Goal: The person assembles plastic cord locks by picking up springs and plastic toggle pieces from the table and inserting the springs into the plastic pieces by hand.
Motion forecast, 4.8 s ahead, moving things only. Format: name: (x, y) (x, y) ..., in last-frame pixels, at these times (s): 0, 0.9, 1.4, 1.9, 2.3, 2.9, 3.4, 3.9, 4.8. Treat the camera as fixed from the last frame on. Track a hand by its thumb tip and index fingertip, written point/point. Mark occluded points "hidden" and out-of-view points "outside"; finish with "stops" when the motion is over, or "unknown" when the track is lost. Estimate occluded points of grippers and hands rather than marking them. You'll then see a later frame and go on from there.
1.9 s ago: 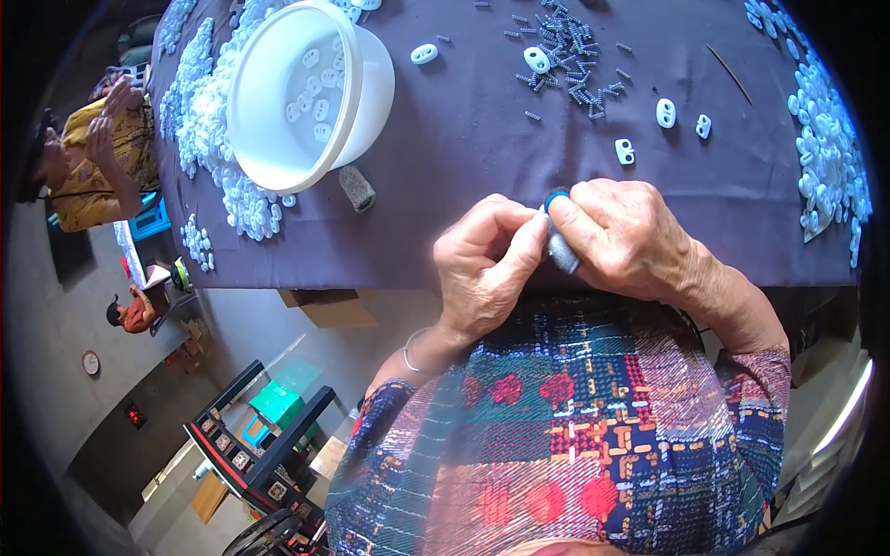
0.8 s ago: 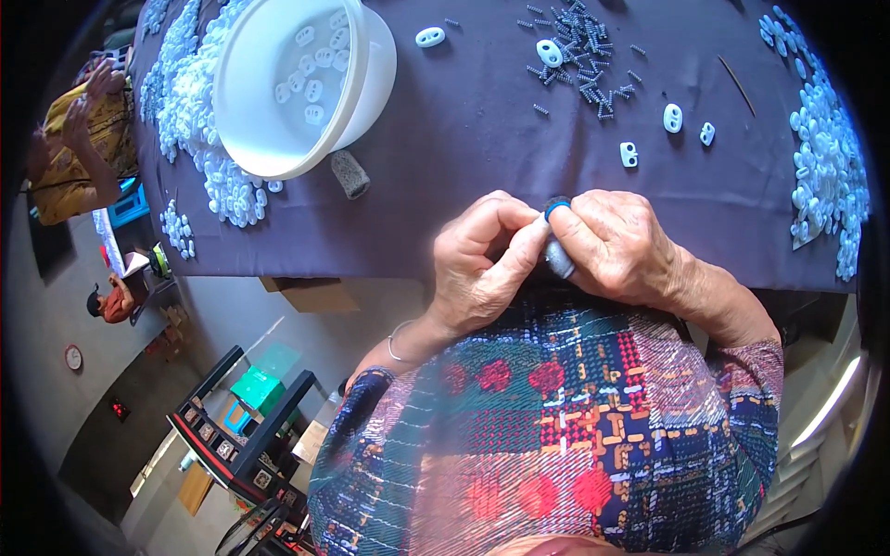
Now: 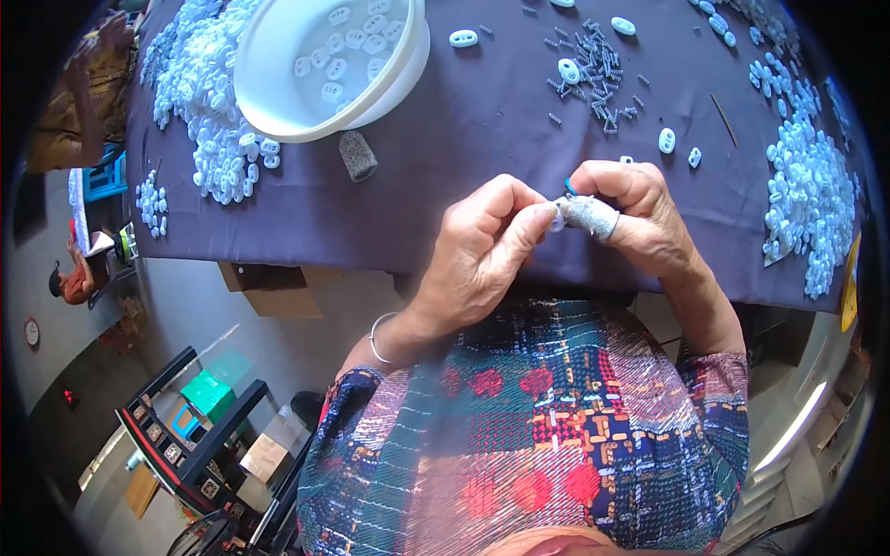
white oval two-hole cord lock shell: (555, 218) hidden hidden (515, 155) stops
white oval two-hole cord lock shell: (667, 140) (667, 140) (667, 140) (667, 140) (667, 140) (667, 140) (666, 141) (612, 166) (522, 193)
small white cord lock plunger: (563, 206) (575, 160) (572, 167) (557, 181) (554, 193) (685, 148) (739, 150) (721, 152) (600, 195)
small metal coil spring: hidden hidden (557, 168) hidden hidden hidden hidden hidden (584, 200)
left hand: (543, 210)/(543, 221) (557, 170)/(552, 169) (545, 173)/(540, 172) (542, 193)/(533, 192) (540, 199)/(538, 196) (482, 167)/(476, 154) (652, 153)/(645, 127) (602, 166)/(594, 149) (521, 199)/(525, 180)
right hand: (570, 215)/(572, 210) (578, 169)/(576, 174) (579, 173)/(577, 179) (566, 195)/(561, 190) (564, 207)/(567, 198) (688, 164)/(681, 150) (740, 175)/(739, 145) (723, 176)/(721, 154) (610, 212)/(608, 195)

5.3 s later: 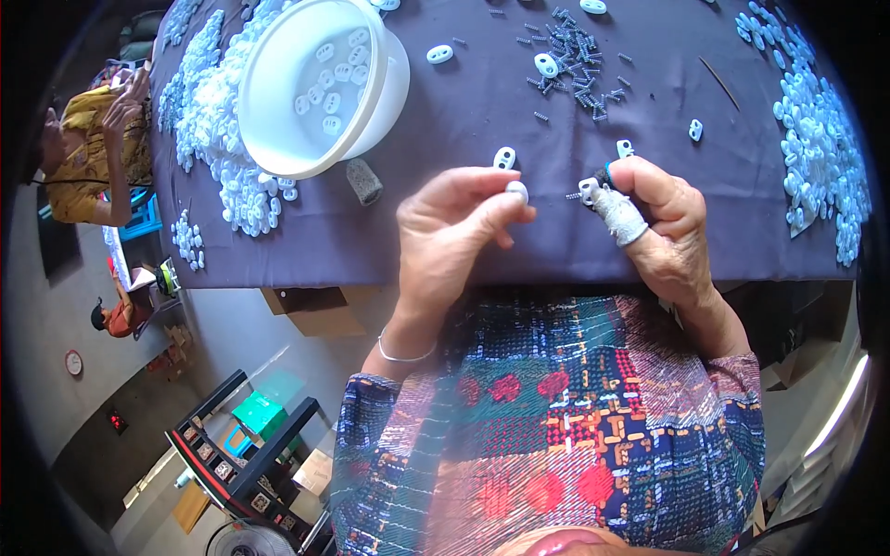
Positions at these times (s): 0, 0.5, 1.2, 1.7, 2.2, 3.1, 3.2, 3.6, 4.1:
white oval two-hole cord lock shell: (517, 193) (523, 208) (525, 211) (524, 210) (526, 209) (522, 206) (524, 203) (529, 210) (531, 216)
small white cord lock plunger: (588, 188) (555, 194) (544, 203) (538, 203) (537, 202) (530, 201) hidden hidden hidden
small metal coil spring: (573, 196) (542, 204) hidden hidden hidden hidden hidden hidden hidden
left hand: (515, 201)/(511, 173) (508, 204)/(516, 188) (512, 209)/(516, 192) (514, 210)/(513, 192) (519, 213)/(515, 196) (515, 207)/(509, 191) (508, 202)/(505, 189) (510, 202)/(511, 195) (519, 212)/(525, 207)
right hand: (598, 201)/(597, 181) (571, 214)/(572, 193) (562, 217)/(565, 201) (558, 218)/(561, 210) (557, 215)/(554, 207) (546, 221)/(546, 204) (542, 228)/(548, 194) (535, 230)/(554, 208) (542, 232)/(556, 217)

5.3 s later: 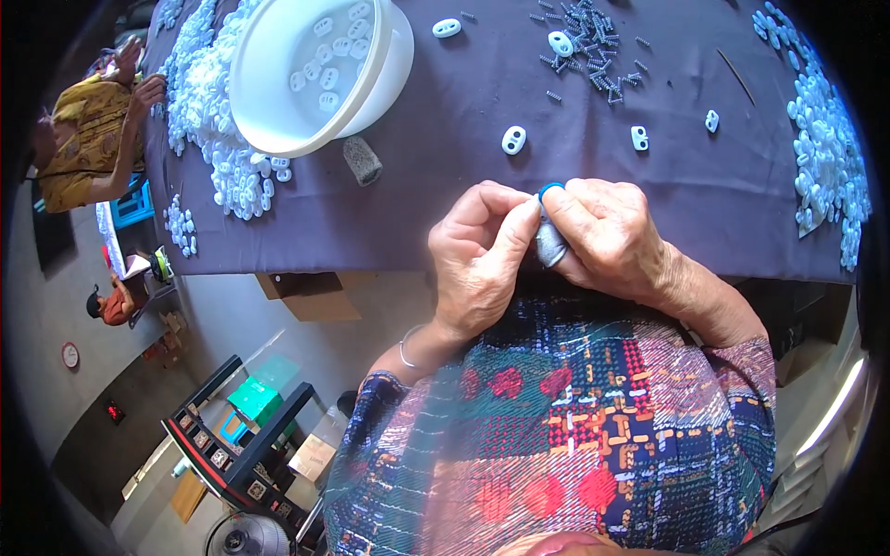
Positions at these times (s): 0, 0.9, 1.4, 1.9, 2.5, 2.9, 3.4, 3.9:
small white cord lock plunger: (712, 121) (712, 121) (712, 121) (712, 121) (703, 120) (696, 124) (625, 165) (555, 163)
left hand: (534, 205)/(536, 206) (325, 73)/(303, 65) (551, 104)/(542, 91) (486, 146)/(481, 140) (489, 138)/(483, 129) (494, 134)/(488, 124) (531, 179)/(525, 166) (534, 165)/(541, 158)
right hand: (545, 227)/(555, 208) (603, 174)/(612, 153) (609, 171)/(618, 156) (598, 180)/(598, 149) (704, 131)/(717, 114) (703, 132)/(718, 118) (645, 172)/(650, 154) (576, 184)/(572, 156)

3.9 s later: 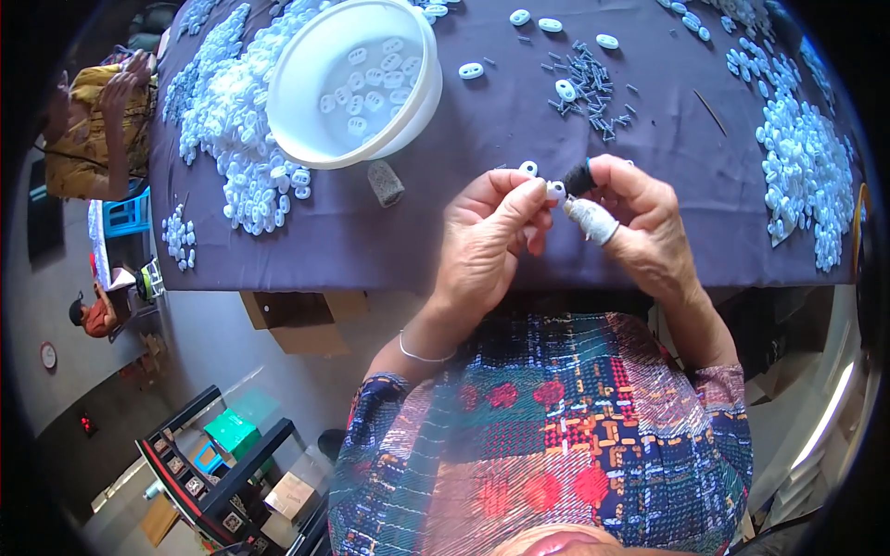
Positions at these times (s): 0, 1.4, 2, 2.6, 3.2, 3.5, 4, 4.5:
small white cord lock plunger: (555, 190) (586, 202) (584, 204) (548, 216) (544, 219) (539, 219) (547, 199) (543, 202)
small metal coil spring: hidden hidden (514, 188) (539, 219) (536, 220) (533, 220) (536, 206) (534, 207)
left hand: (537, 191)/(543, 186) (487, 175)/(476, 158) (505, 191)/(497, 183) (533, 229)/(517, 204) (530, 229)/(519, 205) (527, 226)/(515, 205) (505, 198)/(502, 173) (526, 213)/(523, 207)
right hand: (572, 208)/(568, 185) (607, 210)/(608, 198) (599, 214)/(606, 196) (566, 229)/(572, 210) (567, 234)/(565, 212) (561, 233)/(558, 212) (556, 209)/(554, 204) (555, 214)/(555, 205)

